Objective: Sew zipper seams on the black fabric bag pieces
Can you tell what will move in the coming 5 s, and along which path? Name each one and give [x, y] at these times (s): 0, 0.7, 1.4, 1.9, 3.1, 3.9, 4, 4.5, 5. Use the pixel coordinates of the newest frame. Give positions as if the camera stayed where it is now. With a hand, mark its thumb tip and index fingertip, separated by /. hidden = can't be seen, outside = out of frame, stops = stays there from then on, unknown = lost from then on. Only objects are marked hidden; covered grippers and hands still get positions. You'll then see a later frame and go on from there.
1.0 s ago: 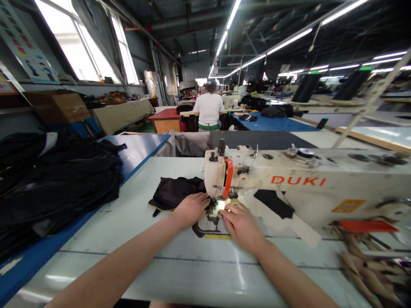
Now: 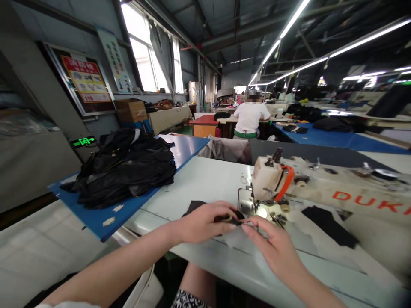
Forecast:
black zippered fabric bag piece: [209, 214] [230, 260] [216, 241] [183, 239] [208, 198] [217, 190] [225, 188] [237, 191] [245, 198]
left hand: [235, 227]/[241, 220] [205, 269]/[211, 235] [191, 245]/[196, 245] [179, 215]/[178, 221] [215, 225]/[215, 227] [224, 214]/[227, 214] [232, 210]/[235, 210] [249, 217]/[254, 217] [253, 221]/[257, 221]
right hand: [245, 230]/[241, 231] [255, 213]/[253, 206] [253, 212]/[251, 221] [216, 225]/[219, 207] [242, 247]/[232, 239] [238, 223]/[230, 212] [256, 228]/[244, 218] unknown

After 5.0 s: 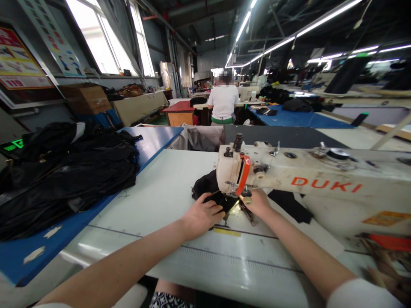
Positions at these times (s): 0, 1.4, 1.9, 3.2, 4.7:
black zippered fabric bag piece: [213, 190] [236, 201] [234, 201] [237, 201] [237, 199]
small black fabric patch: [291, 204] [291, 204] [291, 204] [294, 207] [308, 211]
left hand: [219, 215]/[224, 214] [213, 210]/[214, 203] [219, 210]/[218, 212] [222, 229]/[230, 225] [221, 248]/[231, 248]
right hand: [244, 194]/[242, 199] [260, 209]/[259, 213] [240, 209]/[235, 205] [308, 217]/[304, 211] [332, 218]/[327, 207]

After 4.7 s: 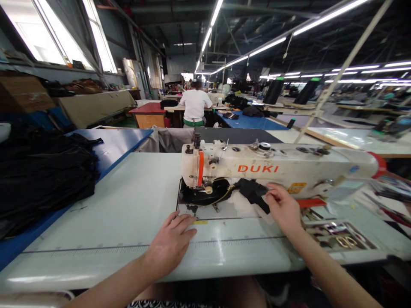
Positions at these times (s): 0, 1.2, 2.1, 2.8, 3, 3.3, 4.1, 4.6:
small black fabric patch: [256, 192] [211, 254] [176, 225] [189, 211] [190, 209] [193, 201] stops
left hand: [189, 236]/[198, 233] [215, 251]/[214, 241] [166, 218]/[172, 211] [186, 215]/[189, 214] [186, 215]/[190, 212] [187, 212]/[192, 209] [187, 209]/[195, 203] [187, 208]/[195, 203]
right hand: [269, 194]/[266, 187] [228, 242]/[224, 242] [190, 219]/[192, 215] [205, 211]/[194, 203] [202, 205]/[195, 201] [204, 193]/[203, 195] [203, 196]/[200, 196] [203, 200]/[203, 204]

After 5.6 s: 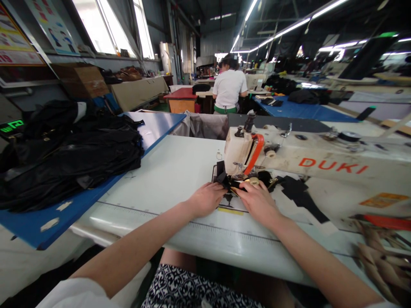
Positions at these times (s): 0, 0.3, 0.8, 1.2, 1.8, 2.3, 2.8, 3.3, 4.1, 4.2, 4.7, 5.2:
left hand: [224, 197]/[230, 193] [221, 198]/[227, 192] [226, 196]/[226, 196] [226, 196]/[228, 196] [216, 185]/[215, 185] [223, 195]/[232, 192] [219, 196]/[232, 193] stops
right hand: [242, 195]/[232, 190] [242, 196]/[232, 190] [241, 196]/[232, 189] [241, 196]/[232, 189] [241, 196]/[232, 190] [240, 197]/[232, 190] [243, 187]/[236, 183] [243, 184]/[240, 185] [245, 189]/[238, 188] [245, 189]/[239, 188] [245, 187]/[240, 190] [244, 189]/[237, 188]

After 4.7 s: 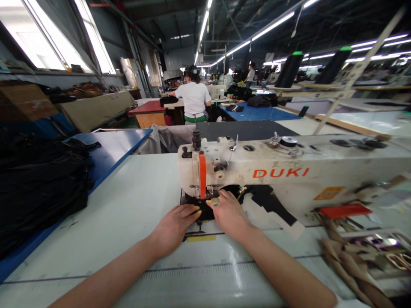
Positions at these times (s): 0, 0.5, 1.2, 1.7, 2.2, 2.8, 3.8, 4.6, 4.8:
right hand: [213, 205]/[210, 209] [213, 207]/[207, 206] [213, 207]/[206, 204] [213, 207]/[206, 204] [210, 214]/[200, 213] stops

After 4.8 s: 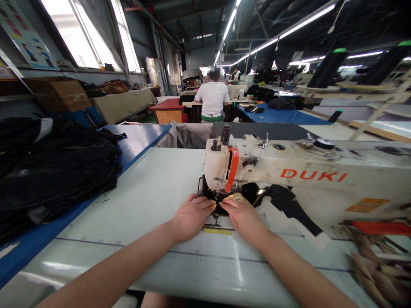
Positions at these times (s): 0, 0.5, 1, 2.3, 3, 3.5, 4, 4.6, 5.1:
black zippered fabric bag piece: [227, 194] [227, 194] [227, 195] [227, 194] [228, 193] [210, 190] [192, 181] [185, 171] [181, 174]
small black fabric patch: [218, 202] [217, 201] [217, 202] [216, 202] [217, 202] [216, 206] [173, 204] [172, 209] [171, 214]
left hand: [209, 214]/[218, 208] [208, 212]/[218, 206] [208, 211]/[217, 206] [208, 209]/[216, 204] [209, 209]/[216, 204] [209, 212]/[207, 214] [199, 204]/[201, 204] [198, 190]/[199, 191] [189, 191]/[193, 192]
right hand: [228, 211]/[219, 206] [229, 209]/[218, 204] [228, 211]/[218, 205] [227, 209]/[218, 202] [228, 209]/[218, 201] [228, 208]/[217, 201] [228, 205]/[224, 202] [228, 209]/[222, 205] [201, 213]/[202, 192]

